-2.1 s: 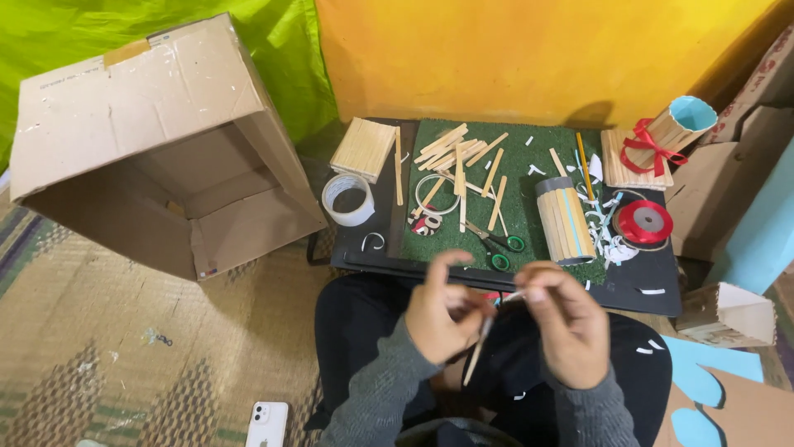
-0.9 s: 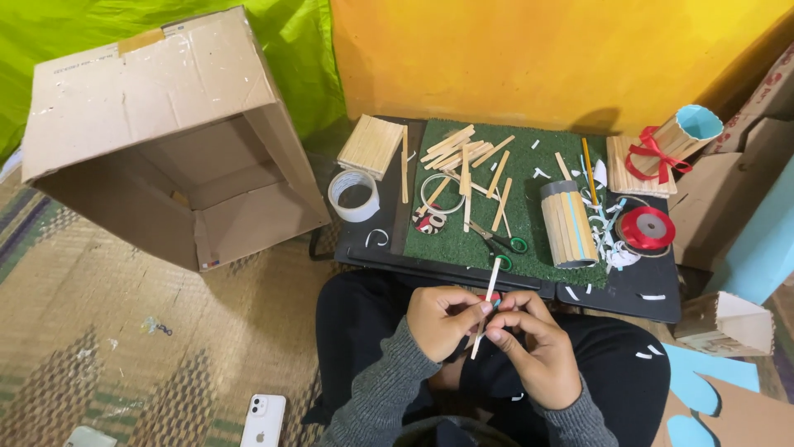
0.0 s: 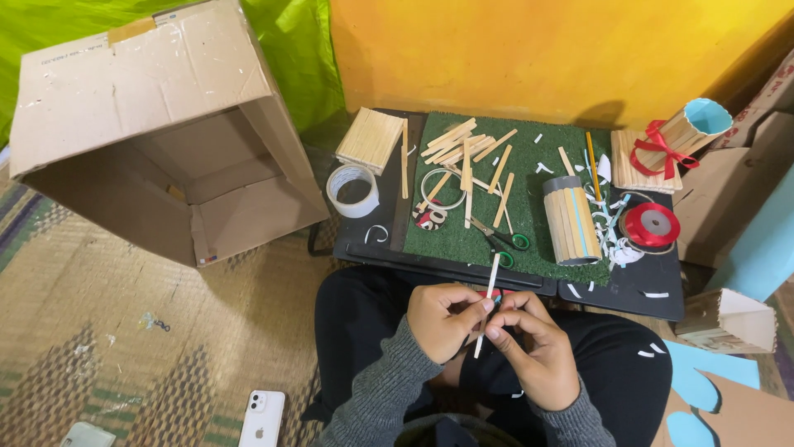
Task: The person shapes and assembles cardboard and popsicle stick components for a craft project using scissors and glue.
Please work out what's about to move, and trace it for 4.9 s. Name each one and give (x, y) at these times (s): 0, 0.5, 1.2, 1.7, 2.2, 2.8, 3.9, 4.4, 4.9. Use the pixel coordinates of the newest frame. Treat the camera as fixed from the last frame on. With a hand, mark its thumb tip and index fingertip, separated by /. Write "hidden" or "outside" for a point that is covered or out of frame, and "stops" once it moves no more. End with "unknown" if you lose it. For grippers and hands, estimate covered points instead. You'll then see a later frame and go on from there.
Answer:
popsicle stick with white tape: (488, 305) (486, 306) (481, 308) (479, 312) (476, 309) (478, 307) (470, 311) stops
left hand: (485, 309)/(486, 310) (481, 310)/(486, 309) (476, 310)/(481, 310) (472, 315)/(478, 319) (477, 320)/(479, 326) (480, 320)/(483, 317) (448, 331)/(457, 311) (481, 328)/(479, 329) (481, 327)/(478, 335)
right hand: (489, 335)/(487, 330) (481, 335)/(485, 328) (489, 333)/(489, 312) (479, 340)/(482, 319) (489, 332)/(490, 324) (493, 338)/(488, 325) (522, 328)/(522, 323) (493, 339)/(490, 327) (486, 336)/(485, 329)

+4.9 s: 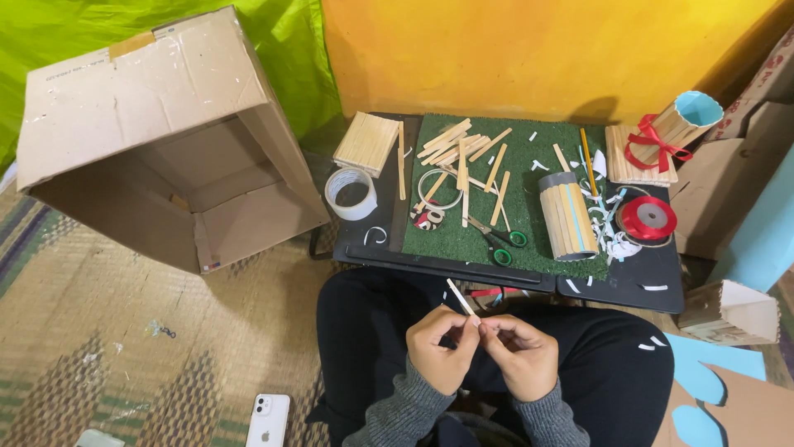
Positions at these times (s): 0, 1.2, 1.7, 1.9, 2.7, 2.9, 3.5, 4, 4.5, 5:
popsicle stick with white tape: (465, 305) (453, 302) (424, 284) (436, 284) (452, 292) (452, 297) (451, 300) (451, 298) (452, 302) (455, 309)
left hand: (474, 323)/(472, 331) (462, 317)/(460, 324) (425, 292)/(431, 291) (434, 292)/(438, 282) (445, 310)/(451, 299) (446, 316)/(452, 308) (444, 318)/(445, 316) (444, 316)/(449, 309) (445, 318)/(450, 311) (447, 324)/(450, 323)
right hand: (483, 333)/(481, 326) (473, 344)/(472, 325) (517, 253)/(518, 243) (517, 227)/(513, 209) (460, 296)/(461, 286) (462, 301)/(461, 294) (458, 304)/(458, 297) (463, 301)/(463, 286) (471, 305)/(469, 294) (461, 310)/(476, 299)

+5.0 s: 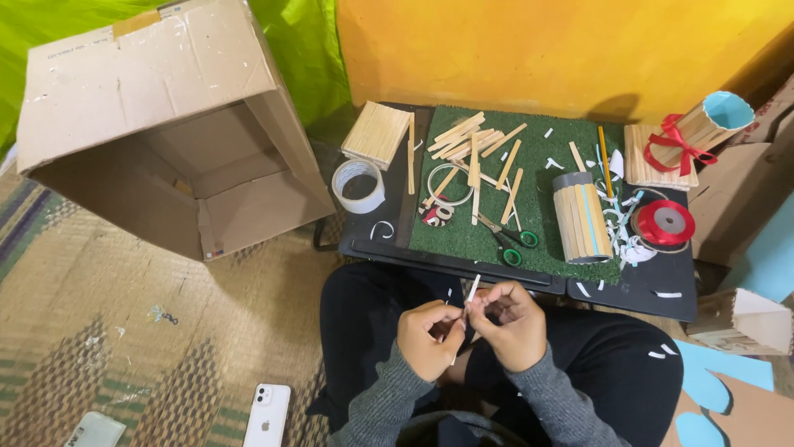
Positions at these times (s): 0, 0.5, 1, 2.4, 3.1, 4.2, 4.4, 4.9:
left hand: (459, 329)/(462, 328) (461, 330)/(466, 328) (461, 331)/(463, 331) (452, 318)/(458, 311) (456, 331)/(467, 326) (459, 335)/(469, 332) (456, 336)/(467, 334) (461, 339)/(472, 337)
right hand: (472, 314)/(489, 302) (479, 317)/(484, 295) (478, 316)/(478, 309) (524, 239)/(496, 213) (496, 298)/(479, 292) (501, 308)/(494, 307) (512, 289)/(506, 281) (504, 311)/(502, 301)

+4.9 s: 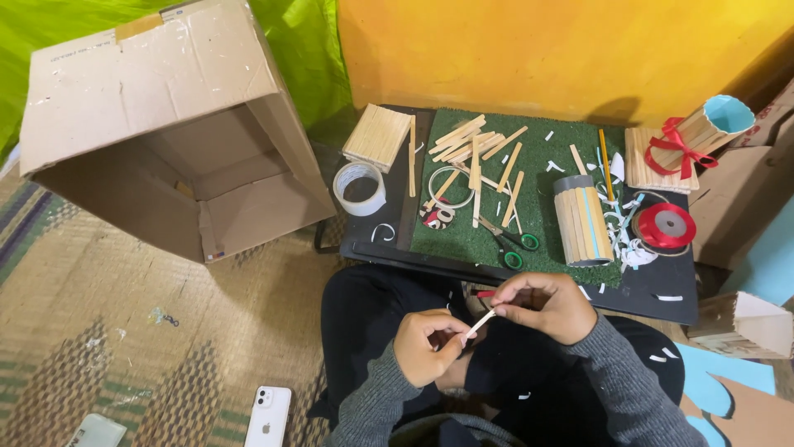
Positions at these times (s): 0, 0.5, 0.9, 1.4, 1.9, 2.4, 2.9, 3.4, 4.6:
popsicle stick with white tape: (479, 324) (482, 325) (497, 325) (614, 262) (604, 229) (594, 225) (598, 226) (595, 229) (593, 232)
left hand: (460, 341)/(471, 340) (463, 343)/(474, 342) (466, 331)/(481, 331) (556, 231)/(560, 210) (581, 186)/(583, 165) (580, 194)/(580, 182) (592, 201)/(581, 183) (591, 206)/(578, 187) (588, 209)/(578, 187)
right hand: (503, 313)/(501, 304) (502, 318)/(499, 308) (525, 316)/(513, 328) (620, 288)/(615, 285) (613, 261)/(615, 260) (609, 259)/(611, 259) (607, 259)/(608, 258) (604, 260)/(605, 259) (602, 263)/(609, 268)

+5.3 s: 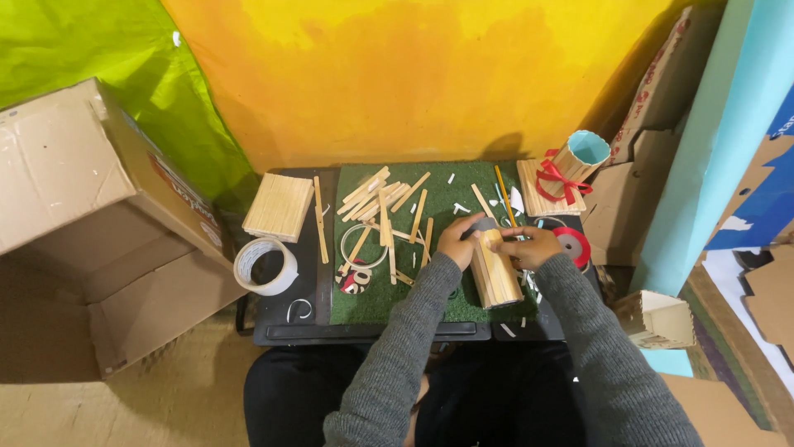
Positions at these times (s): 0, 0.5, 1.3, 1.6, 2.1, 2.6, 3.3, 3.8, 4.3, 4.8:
gray tube covered in popsicle sticks: (494, 263) (496, 263) (499, 263) (503, 266) (502, 265) (504, 267) (497, 267) (491, 274) (458, 312) (433, 329)
left hand: (479, 234)/(482, 214) (489, 240)/(467, 213) (506, 252)/(477, 233) (514, 268)/(485, 219) (522, 280)/(486, 222) (524, 284)/(487, 225) (507, 268)/(479, 231) (497, 285)/(465, 233) (466, 310)/(434, 255) (449, 346)/(416, 301)
right hand: (495, 250)/(505, 235) (497, 250)/(512, 222) (504, 242)/(507, 218) (514, 247)/(521, 222) (514, 250)/(510, 235) (517, 250)/(516, 239) (510, 249)/(516, 218) (496, 268)/(515, 223) (477, 279)/(484, 254) (447, 299)/(461, 264)

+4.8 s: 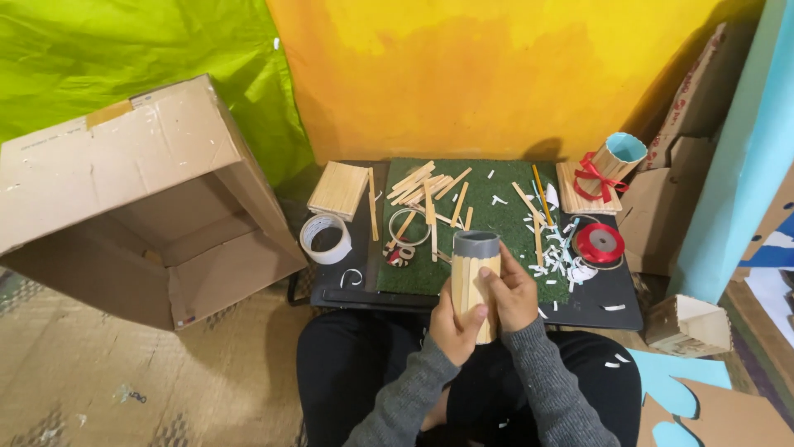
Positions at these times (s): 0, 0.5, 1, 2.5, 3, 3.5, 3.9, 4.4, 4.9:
gray tube covered in popsicle sticks: (475, 286) (443, 264) (442, 255) (509, 218) (508, 218) (517, 223) stops
brown cardboard sheet with round cutouts: (729, 421) (729, 421) (729, 421) (729, 421) (729, 421) (729, 421) outside outside outside
left hand: (488, 305)/(457, 271) (414, 249)/(425, 250) (452, 281)/(427, 255) unknown
right hand: (486, 270)/(499, 242) (417, 281)/(438, 241) (418, 275)/(437, 248) (476, 229)/(526, 210) (477, 233)/(529, 212) (555, 297)/(629, 279) outside outside outside

